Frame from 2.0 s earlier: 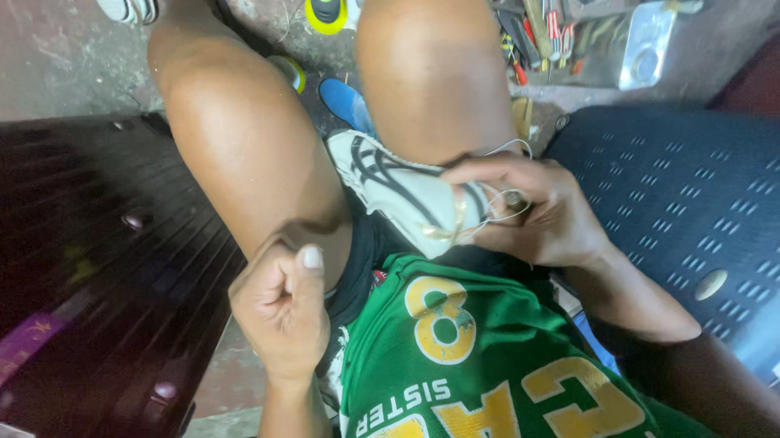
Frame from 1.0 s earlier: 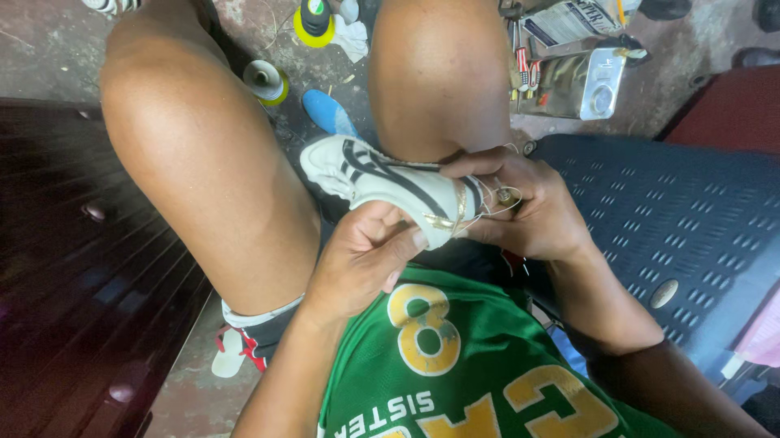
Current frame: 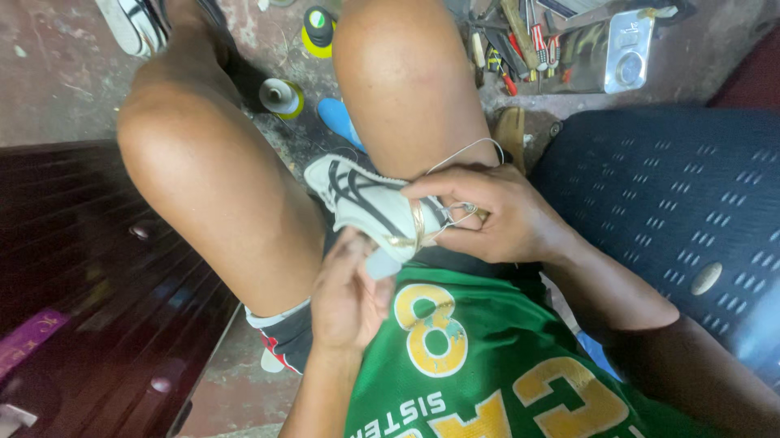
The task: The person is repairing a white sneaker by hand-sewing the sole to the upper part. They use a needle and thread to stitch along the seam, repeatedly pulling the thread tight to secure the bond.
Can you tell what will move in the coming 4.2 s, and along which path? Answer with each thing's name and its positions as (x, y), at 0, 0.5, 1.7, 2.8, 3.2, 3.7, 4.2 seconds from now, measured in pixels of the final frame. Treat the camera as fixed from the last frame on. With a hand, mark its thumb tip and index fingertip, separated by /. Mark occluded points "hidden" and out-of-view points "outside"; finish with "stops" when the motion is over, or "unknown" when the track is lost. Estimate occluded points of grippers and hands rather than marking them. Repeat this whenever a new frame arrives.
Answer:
white sneaker with black stripes: (378, 209) (380, 211) (391, 208) (373, 209) (359, 225) (361, 228) (370, 221)
wooden-handled sewing awl: (473, 214) (476, 223) (486, 217) (463, 223) (455, 222) (443, 221) (540, 138)
white sewing thread: (469, 148) (465, 154) (309, 270) (457, 163) (438, 176) (450, 158) (451, 235)
left hand: (360, 245)/(381, 226) (383, 263)/(378, 269) (208, 280)/(228, 321) (391, 255)/(390, 244) (368, 245)/(371, 240) (354, 256)/(341, 228) (383, 247)/(381, 229)
right hand: (442, 234)/(415, 193) (444, 248)/(420, 202) (451, 239)/(436, 194) (422, 243)/(404, 197) (484, 264)/(454, 158) (447, 238)/(454, 222) (533, 152)/(527, 184)

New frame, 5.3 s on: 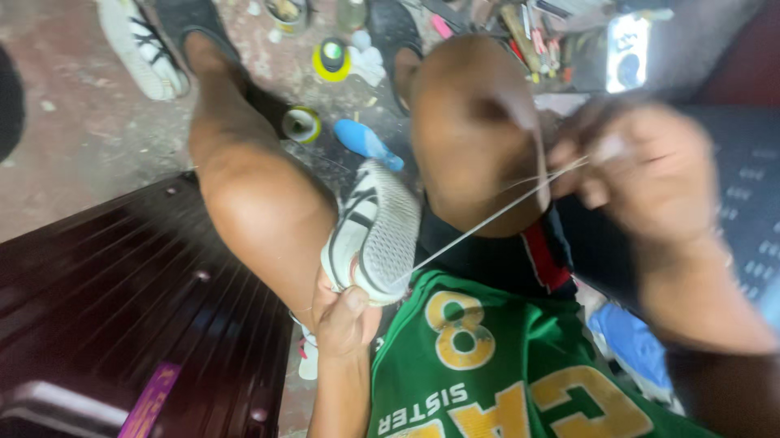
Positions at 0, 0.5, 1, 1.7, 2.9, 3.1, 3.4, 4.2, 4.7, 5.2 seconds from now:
white sneaker with black stripes: (372, 231) (383, 229) (397, 218) (384, 203) (374, 190) (373, 190) (371, 191) (385, 195) (398, 183) (395, 188)
wooden-handled sewing awl: (595, 156) hidden hidden hidden (440, 214) (439, 217) (435, 219) (492, 190) (535, 168) (535, 168)
white sewing thread: (494, 219) (501, 203) (484, 170) (484, 170) (484, 170) (484, 170) (484, 170) (484, 170) (484, 170) (509, 173)
left hand: (358, 292)/(357, 229) (339, 278)/(347, 215) (309, 174)/(314, 113) (376, 299)/(356, 214) (418, 257)/(404, 238) (420, 249)/(404, 236) (422, 245)/(406, 233) (439, 268)/(422, 224) (367, 272)/(429, 225) (326, 244)/(417, 204)
right hand: (596, 132)/(591, 160) (537, 235)/(518, 212) (452, 309)/(420, 287) (460, 300)/(412, 261) (471, 245)/(441, 221) (473, 247)/(441, 224) (467, 251)/(436, 226) (467, 218)/(463, 200) (411, 272)/(444, 246) (417, 263)/(434, 247)

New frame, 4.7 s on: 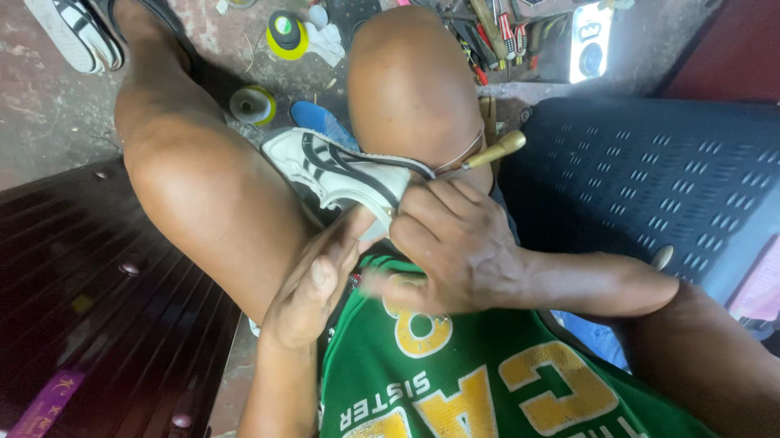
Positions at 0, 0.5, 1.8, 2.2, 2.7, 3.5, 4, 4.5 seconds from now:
white sneaker with black stripes: (344, 173) (342, 179) (351, 183) (343, 209) (336, 209) (342, 199) (345, 205) (348, 205)
wooden-handled sewing awl: (490, 152) (490, 152) (490, 152) (445, 206) (431, 218) (423, 219) (419, 220) (422, 230)
white sewing thread: (461, 155) (461, 157) (459, 164) (418, 208) (419, 194) (442, 172) (434, 177) (428, 179)
left hand: (312, 273)/(389, 217) (268, 244)/(375, 195) (335, 242)/(352, 245) (348, 240)/(352, 233) (345, 250)/(349, 240) (355, 243)/(355, 231) (355, 248)/(360, 241) (268, 287)/(262, 276)
right hand: (369, 269)/(401, 239) (376, 259)/(392, 240) (397, 249)/(395, 240) (446, 225)/(443, 195) (440, 231)/(427, 220) (435, 240)/(422, 219) (412, 251)/(444, 213) (445, 223)/(472, 205)

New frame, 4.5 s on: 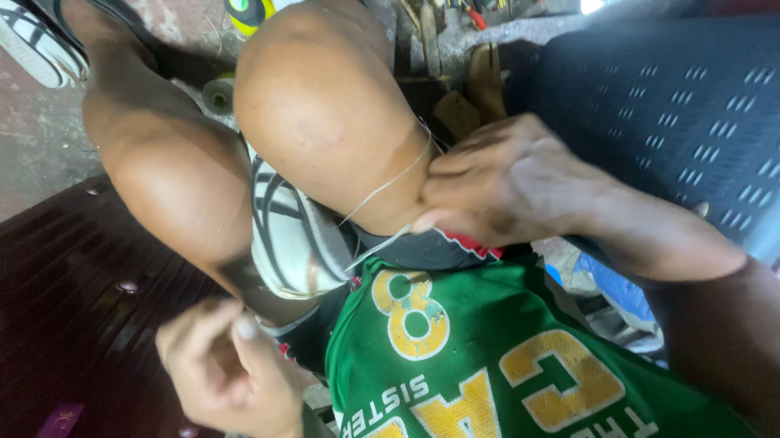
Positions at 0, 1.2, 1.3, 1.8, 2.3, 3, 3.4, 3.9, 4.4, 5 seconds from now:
white sneaker with black stripes: (296, 231) (296, 231) (296, 231) (296, 231) (296, 231) (296, 231) (296, 231) (321, 212) stops
wooden-handled sewing awl: (392, 238) (370, 278) (369, 278) (366, 279) (387, 280) (386, 278) (385, 276) (403, 253) (416, 235) (427, 217)
white sewing thread: (390, 185) (387, 180) (388, 179) (325, 285) (368, 287) (376, 228) (404, 186) (416, 159) (276, 246) (289, 269)
left hand: (243, 313)/(235, 303) (337, 288)/(329, 289) (322, 288)/(308, 288) (262, 309)/(247, 298) (370, 288)/(316, 246) (390, 286)/(293, 227) (245, 297)/(236, 285) (354, 255)/(348, 234) (294, 279)/(297, 274) (214, 291)/(216, 310)
right hand: (422, 224)/(452, 199) (388, 288)/(395, 246) (378, 322)/(364, 284) (364, 280)/(366, 271) (377, 308)/(375, 292) (448, 209)/(409, 172) (398, 271)/(350, 232) (388, 262)/(358, 208) (384, 261)/(359, 214) (397, 251)/(362, 201)

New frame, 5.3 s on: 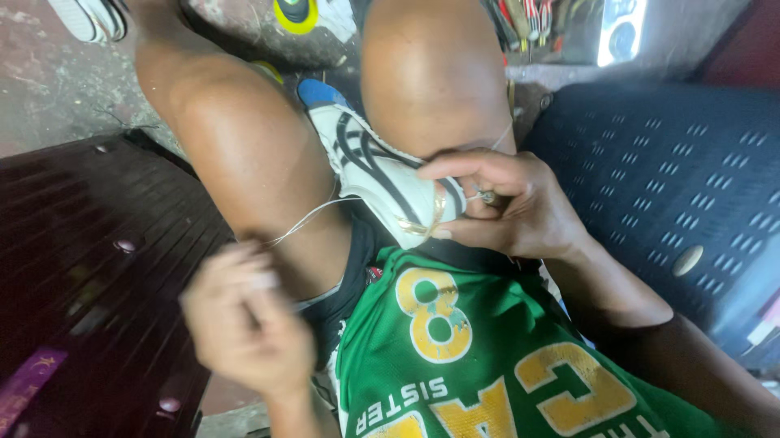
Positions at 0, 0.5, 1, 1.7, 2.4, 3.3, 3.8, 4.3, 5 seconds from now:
white sneaker with black stripes: (384, 176) (383, 178) (363, 183) (374, 176) (367, 190) (371, 168) (366, 184) (357, 176) (347, 162)
wooden-handled sewing awl: (485, 195) (476, 200) hidden hidden hidden (518, 179) hidden hidden hidden
white sewing thread: (311, 215) (285, 236) (454, 163) (477, 141) (487, 123) (469, 221) (442, 163) stops
left hand: (270, 260)/(261, 246) (395, 221)/(405, 195) (376, 216)/(376, 211) (359, 231)/(360, 197) (367, 232)/(371, 223) (324, 279)/(342, 196) (309, 304)/(328, 212) (300, 299)/(335, 203) (300, 285)/(328, 191)
right hand: (449, 227)/(429, 173) (439, 232)/(421, 175) (477, 256)/(454, 138) (423, 242)/(446, 206) (458, 175)/(461, 201) (523, 185)/(509, 166) (444, 294)/(416, 272) (406, 305)/(374, 272) (404, 302)/(362, 255)

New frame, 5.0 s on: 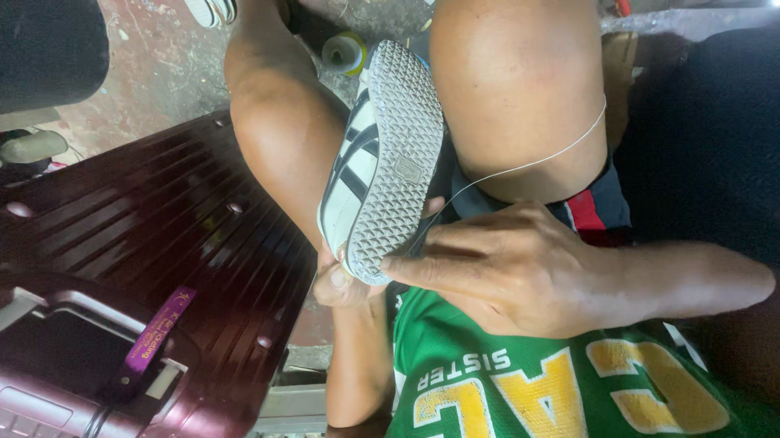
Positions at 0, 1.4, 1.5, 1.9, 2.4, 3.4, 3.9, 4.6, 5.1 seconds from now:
white sneaker with black stripes: (384, 164) (360, 154) (357, 160) (359, 159) (357, 149) (354, 171) (372, 161) stops
white sewing thread: (536, 162) (536, 162) (536, 162) (536, 162) (536, 162) (480, 164) (358, 262) (398, 276) hidden
left hand: (343, 275)/(372, 188) (420, 240)/(397, 220) (419, 241)/(398, 221) (433, 235)/(408, 222) (435, 228)/(411, 211) (382, 240)/(399, 247) (333, 265)/(347, 267) (382, 285)/(390, 280) (418, 217)/(424, 225)
right hand: (434, 303)/(390, 258) (463, 231)/(434, 212) (464, 232)/(438, 211) (476, 235)/(443, 211) (466, 237)/(440, 207) (451, 275)/(394, 254) (469, 235)/(437, 244) (482, 235)/(454, 242) (484, 236)/(476, 199)

